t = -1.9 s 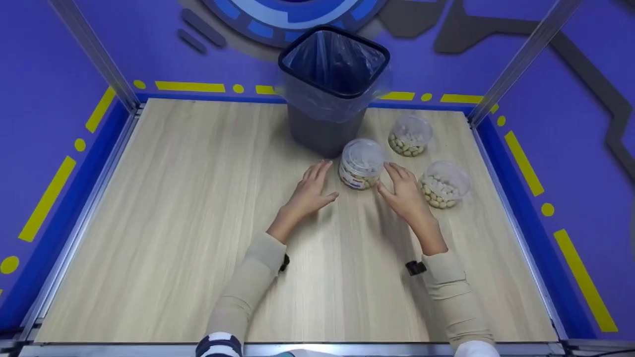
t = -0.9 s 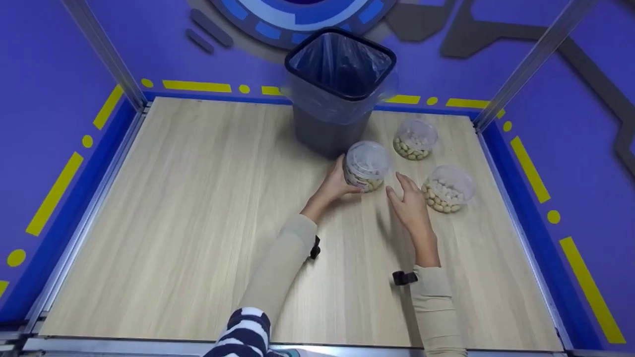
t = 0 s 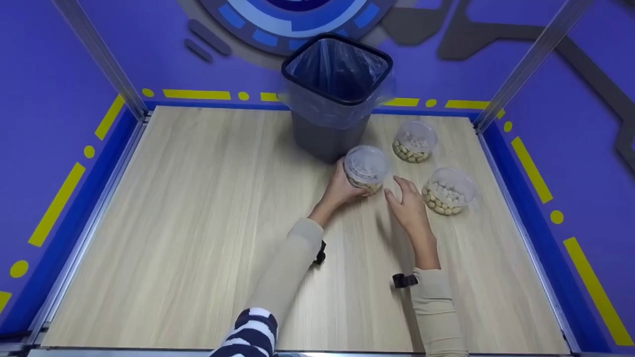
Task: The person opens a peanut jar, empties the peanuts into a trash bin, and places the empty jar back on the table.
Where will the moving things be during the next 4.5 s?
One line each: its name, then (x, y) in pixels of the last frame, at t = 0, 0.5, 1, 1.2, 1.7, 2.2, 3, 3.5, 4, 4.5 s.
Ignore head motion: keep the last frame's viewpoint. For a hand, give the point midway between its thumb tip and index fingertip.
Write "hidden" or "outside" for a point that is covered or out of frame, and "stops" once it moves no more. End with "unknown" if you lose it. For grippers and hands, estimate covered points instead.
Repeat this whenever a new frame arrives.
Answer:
clear plastic peanut jar: (365, 172) (351, 176) (340, 175) (337, 174) (330, 177) (326, 182) (324, 177) (322, 175) stops
clear round plastic lid: (367, 163) (356, 169) (347, 169) (345, 169) (340, 175) (338, 179) (338, 176) (334, 177) (335, 169) (335, 169)
left hand: (362, 178) (349, 183) (337, 182) (335, 181) (331, 186) (331, 189) (327, 179) (328, 178) (322, 175) (321, 174)
right hand: (393, 186) (390, 187) (371, 177) (363, 172) (344, 170) (340, 176) (337, 176) (332, 182) (334, 169) (333, 167)

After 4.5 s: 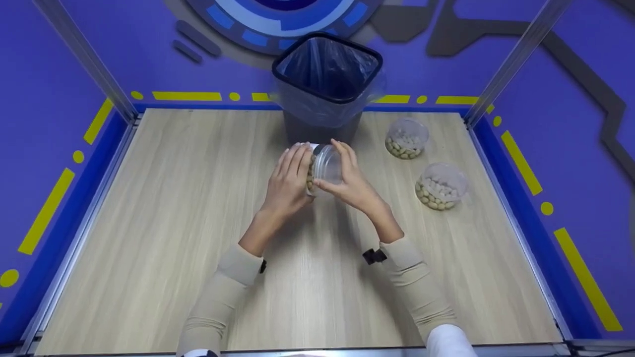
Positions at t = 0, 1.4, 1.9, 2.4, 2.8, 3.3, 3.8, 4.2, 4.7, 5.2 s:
clear plastic peanut jar: (315, 170) (310, 169) (302, 164) (287, 163) (287, 163) (277, 162) (271, 163) (270, 162) (275, 162) (285, 154)
clear round plastic lid: (328, 168) (327, 170) (336, 173) (318, 187) (308, 185) (302, 183) (297, 189) stops
left hand: (315, 172) (313, 175) (300, 172) (285, 172) (285, 172) (275, 171) (269, 172) (267, 173) (273, 172) (284, 164)
right hand: (327, 166) (324, 175) (332, 174) (318, 190) (306, 186) (309, 186) (309, 192) (310, 194) (339, 168) (366, 111)

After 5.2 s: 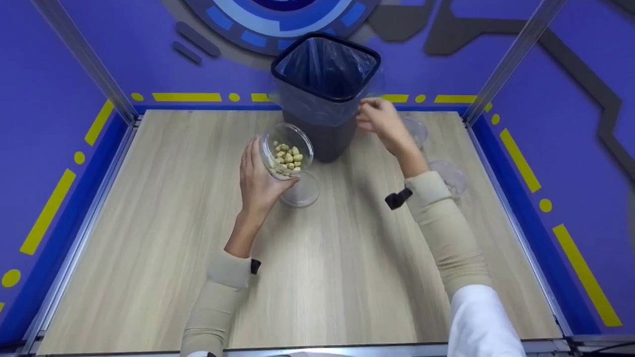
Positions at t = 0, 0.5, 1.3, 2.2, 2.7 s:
clear plastic peanut jar: (285, 153) (289, 150) (289, 120) (309, 48) (301, 40)
left hand: (283, 163) (287, 161) (287, 128) (309, 47) (302, 37)
right hand: (364, 109) (365, 92) stops

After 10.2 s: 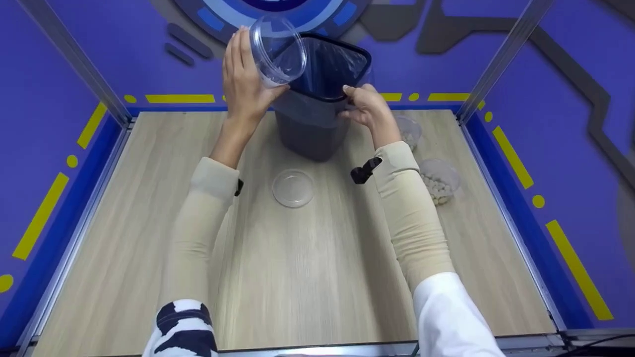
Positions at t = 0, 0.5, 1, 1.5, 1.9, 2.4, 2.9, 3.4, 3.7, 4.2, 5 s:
clear plastic peanut jar: (275, 53) (266, 80) (252, 115) (244, 149) (248, 167) (246, 173) (250, 177) stops
left hand: (276, 61) (267, 91) (254, 126) (244, 158) (249, 174) (248, 182) (252, 187) (239, 190) (221, 183) (276, 179) (357, 195)
right hand: (353, 91) (354, 93) (356, 94) (356, 92) (355, 93) (356, 93) (355, 93) (363, 98) (392, 129) (450, 161) (457, 178)

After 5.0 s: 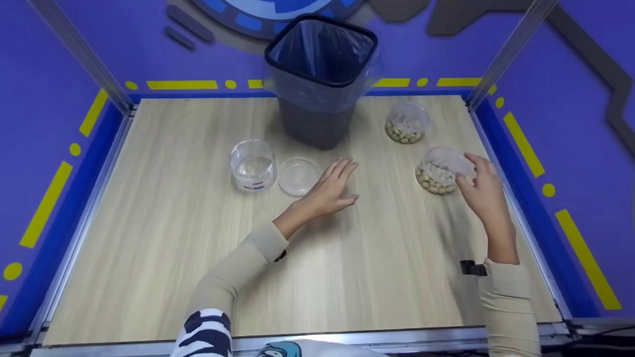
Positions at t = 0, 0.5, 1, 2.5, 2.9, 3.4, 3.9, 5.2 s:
clear plastic peanut jar: (443, 171) (443, 171) (443, 171) (446, 167) (439, 168) (421, 160) (386, 156) (358, 158)
left hand: (361, 184) (392, 181) (413, 182) (434, 176) (433, 175) (415, 165) (378, 162) (355, 168)
right hand: (465, 167) (455, 171) (453, 173) (448, 174) (447, 173) (442, 169) (417, 158) (362, 149)

